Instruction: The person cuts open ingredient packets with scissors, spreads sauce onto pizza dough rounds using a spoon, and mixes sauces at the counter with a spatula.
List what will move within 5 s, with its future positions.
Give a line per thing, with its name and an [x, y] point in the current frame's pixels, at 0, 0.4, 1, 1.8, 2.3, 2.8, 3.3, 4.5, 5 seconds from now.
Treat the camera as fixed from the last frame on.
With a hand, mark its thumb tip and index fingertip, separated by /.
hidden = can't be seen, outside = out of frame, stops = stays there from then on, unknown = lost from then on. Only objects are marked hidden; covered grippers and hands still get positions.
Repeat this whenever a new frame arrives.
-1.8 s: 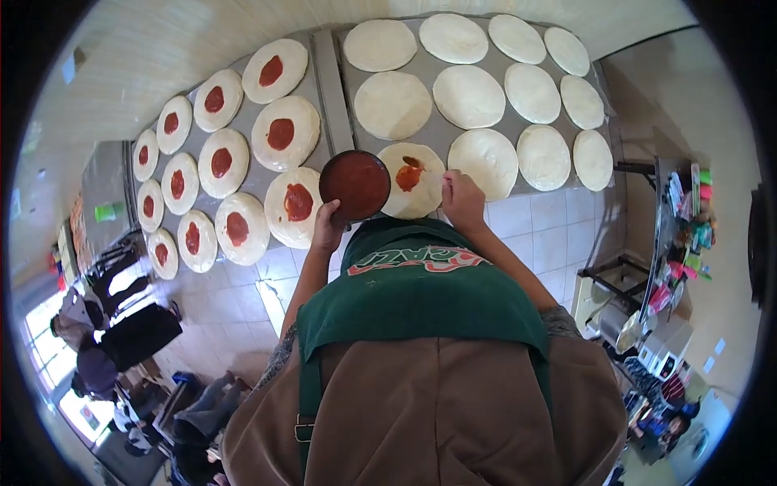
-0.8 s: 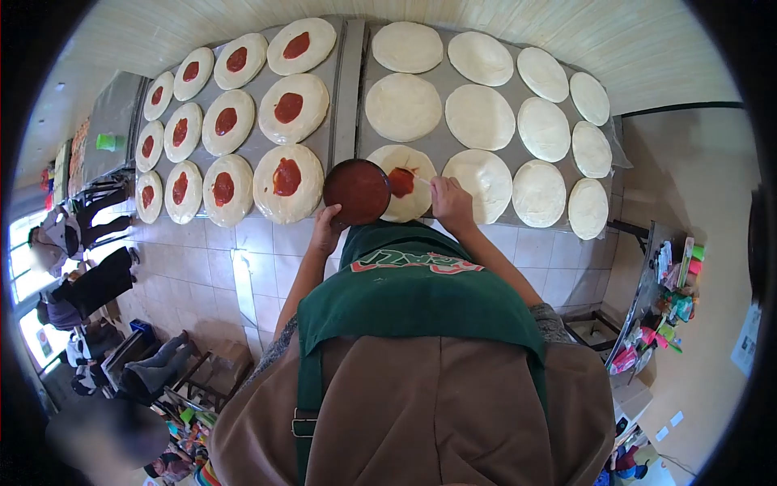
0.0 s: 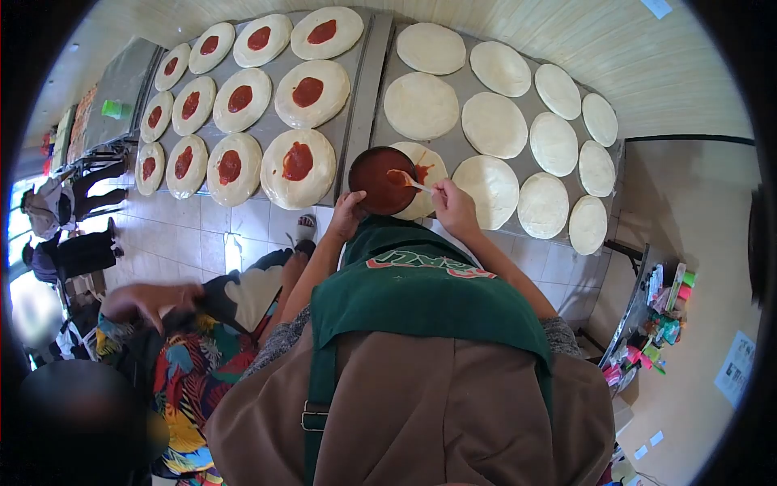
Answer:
round bowl of tomato sauce: [382, 180] [377, 180] [357, 186] [390, 146] [385, 122] [392, 110] [380, 112] [395, 91] [377, 88]
wooden spoon: [410, 182] [406, 179] [423, 179] [413, 148] [433, 99] [419, 111] [433, 95] [420, 95] [440, 94]
left hand: [361, 192]/[371, 188] [356, 192]/[368, 185] [335, 201]/[348, 190] [367, 157]/[379, 153] [361, 131]/[371, 128] [369, 116]/[376, 115] [356, 120]/[365, 118] [373, 97]/[377, 99] [357, 97]/[361, 97]
right hand: [434, 191]/[436, 190] [432, 191]/[427, 196] [442, 191]/[445, 189] [437, 160]/[432, 165] [446, 112]/[449, 112] [435, 120]/[437, 123] [448, 109]/[448, 110] [440, 110]/[437, 113] [452, 107]/[456, 108]

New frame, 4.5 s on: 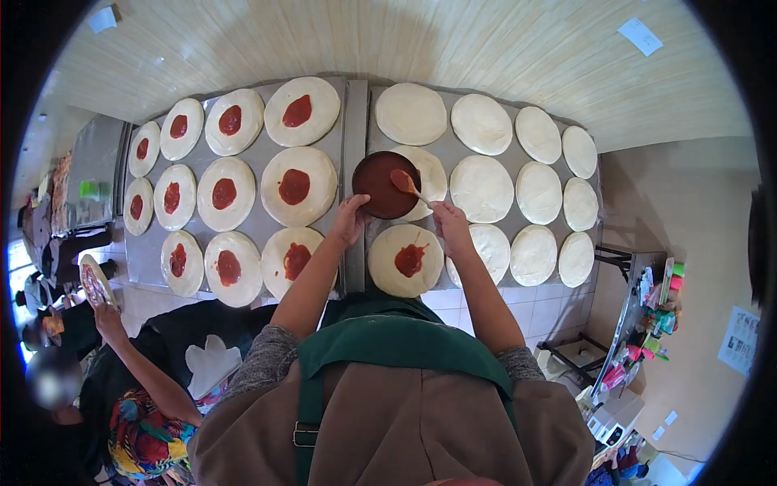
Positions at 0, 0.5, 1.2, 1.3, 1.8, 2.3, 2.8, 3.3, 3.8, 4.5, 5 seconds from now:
round bowl of tomato sauce: [386, 185] [368, 184] [379, 154] [378, 150] [385, 136] [386, 130] [386, 129] [384, 127] [391, 137] [461, 139] [471, 137]
wooden spoon: [413, 190] [431, 183] [413, 140] [421, 123] [414, 128] [425, 119] [415, 123] [417, 120] [424, 122] [480, 141] [503, 124]
left hand: [365, 195]/[368, 195] [349, 198]/[352, 196] [359, 167]/[362, 166] [359, 161]/[361, 161] [366, 145]/[370, 144] [368, 140]/[372, 139] [368, 139]/[372, 139] [367, 137]/[372, 137] [374, 147]/[376, 146] [448, 150]/[446, 147] [459, 146]/[457, 144]
right hand: [434, 205]/[431, 208] [444, 196]/[448, 195] [433, 157]/[429, 162] [438, 139]/[434, 144] [432, 140]/[435, 142] [439, 130]/[437, 135] [432, 133]/[434, 134] [434, 134]/[432, 139] [441, 134]/[442, 138] [495, 149]/[495, 152] [517, 136]/[514, 141]

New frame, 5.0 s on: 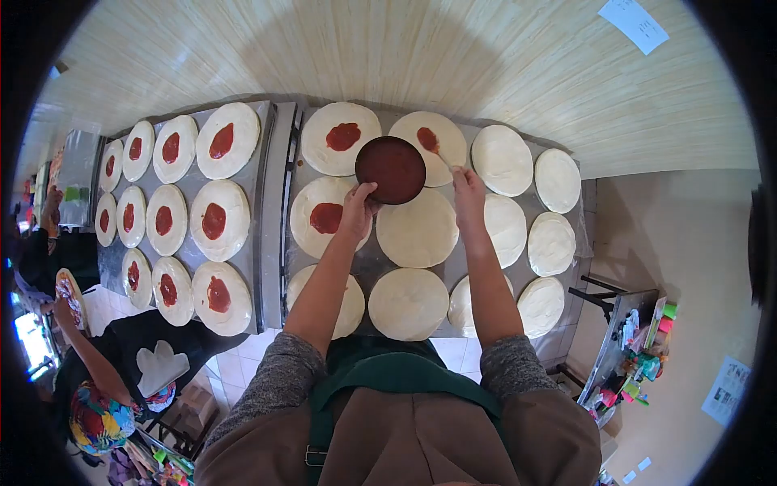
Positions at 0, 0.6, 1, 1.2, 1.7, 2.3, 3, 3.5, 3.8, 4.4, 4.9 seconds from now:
round bowl of tomato sauce: [391, 170] [406, 169] [403, 171] [400, 173] [414, 173] [395, 187] [396, 230] [387, 257] stops
wooden spoon: [437, 152] [429, 175] [449, 153] [447, 152] [435, 180] [446, 154] [437, 232] [419, 268] [417, 266] [419, 260] [424, 259]
left hand: [372, 183]/[375, 179] [389, 182]/[391, 177] [385, 183]/[388, 178] [382, 185]/[386, 181] [396, 185]/[397, 182] [377, 200]/[379, 197] [375, 243]/[380, 235] [366, 272]/[369, 264] stops
right hand: [455, 167]/[452, 172] [446, 187]/[447, 187] [468, 168]/[466, 175] [460, 162]/[462, 163] [451, 190]/[450, 193] [459, 167]/[461, 168] [457, 250]/[452, 252] [434, 282]/[435, 281] [435, 283]/[431, 289] [435, 276]/[437, 275] [442, 274]/[440, 281]

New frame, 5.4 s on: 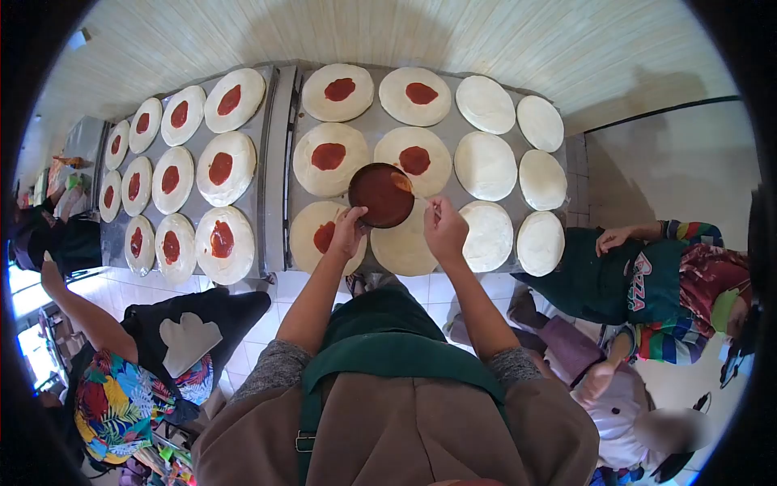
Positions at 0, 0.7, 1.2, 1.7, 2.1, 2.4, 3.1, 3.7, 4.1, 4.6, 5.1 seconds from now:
round bowl of tomato sauce: [381, 194] [371, 245] [388, 260] [375, 262] [384, 258] [376, 259] [434, 251] [466, 241] [469, 238] [462, 245] [467, 245]
wooden spoon: [412, 191] [428, 253] [408, 265] [431, 259] [411, 266] [428, 257] [464, 264] [498, 252] stops
left hand: [362, 208]/[365, 205] [353, 259]/[355, 252] [367, 271]/[374, 262] [356, 273]/[361, 266] [364, 271]/[368, 262] [356, 269]/[361, 262] [414, 256]/[418, 250] [449, 244]/[450, 239] [451, 242]/[451, 238] [445, 250]/[445, 241] [450, 250]/[450, 242]
right hand: [431, 207]/[433, 205] [444, 265]/[445, 265] [423, 275]/[421, 278] [441, 272]/[444, 270] [424, 276]/[422, 278] [440, 271]/[440, 270] [476, 278]/[472, 282] [507, 267]/[508, 267] [510, 270]/[504, 271] [506, 270]/[507, 269] [506, 273]/[501, 275]

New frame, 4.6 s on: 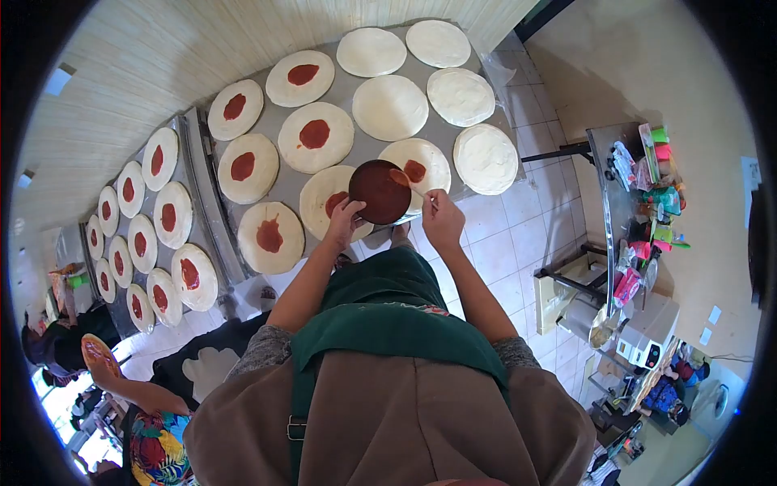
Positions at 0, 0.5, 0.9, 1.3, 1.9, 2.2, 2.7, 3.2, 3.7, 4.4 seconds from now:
round bowl of tomato sauce: [380, 192] [384, 190] [373, 195] [384, 162] [370, 122] [378, 111] [366, 119] [372, 108] [357, 119] [355, 74]
wooden spoon: [409, 185] [417, 187] [432, 177] [408, 164] [404, 92] [401, 114] [405, 90] [397, 107] [405, 88] [386, 45]
left hand: [362, 203]/[363, 195] [366, 202]/[367, 194] [357, 206]/[358, 196] [367, 176]/[367, 169] [358, 136]/[358, 133] [368, 123]/[367, 119] [357, 134]/[356, 132] [363, 122]/[363, 118] [347, 134]/[347, 132] [346, 87]/[347, 88]
right hand: [427, 199]/[430, 198] [436, 202]/[432, 206] [443, 191]/[447, 189] [424, 170]/[421, 175] [422, 102]/[424, 100] [418, 115]/[417, 120] [424, 94]/[425, 93] [417, 109]/[415, 114] [418, 94]/[420, 93] [405, 51]/[407, 56]

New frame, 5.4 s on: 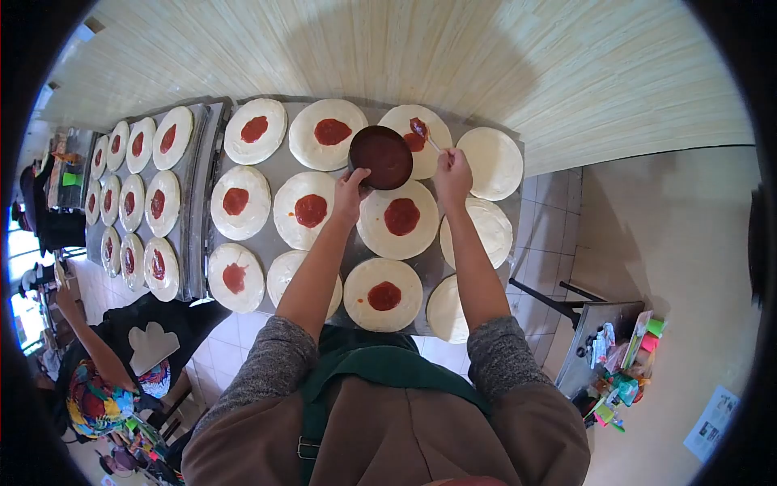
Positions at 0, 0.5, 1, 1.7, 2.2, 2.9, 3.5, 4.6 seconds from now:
round bowl of tomato sauce: [380, 158] [392, 152] [381, 153] [454, 165] [477, 172] [468, 167] [467, 165] [458, 229]
wooden spoon: [427, 137] [415, 162] [431, 143] [497, 171] [491, 187] [512, 174] [506, 174] [505, 255]
left hand: [366, 169]/[366, 165] [376, 164]/[375, 158] [366, 166]/[367, 162] [439, 172]/[437, 170] [463, 179]/[460, 173] [456, 171]/[452, 167] [456, 171]/[452, 167] [442, 235]/[442, 224]
right hand: [442, 152]/[442, 155] [427, 171]/[426, 175] [442, 154]/[445, 154] [507, 188]/[502, 191] [502, 199]/[502, 202] [520, 191]/[522, 191] [516, 188]/[511, 191] [509, 273]/[510, 273]

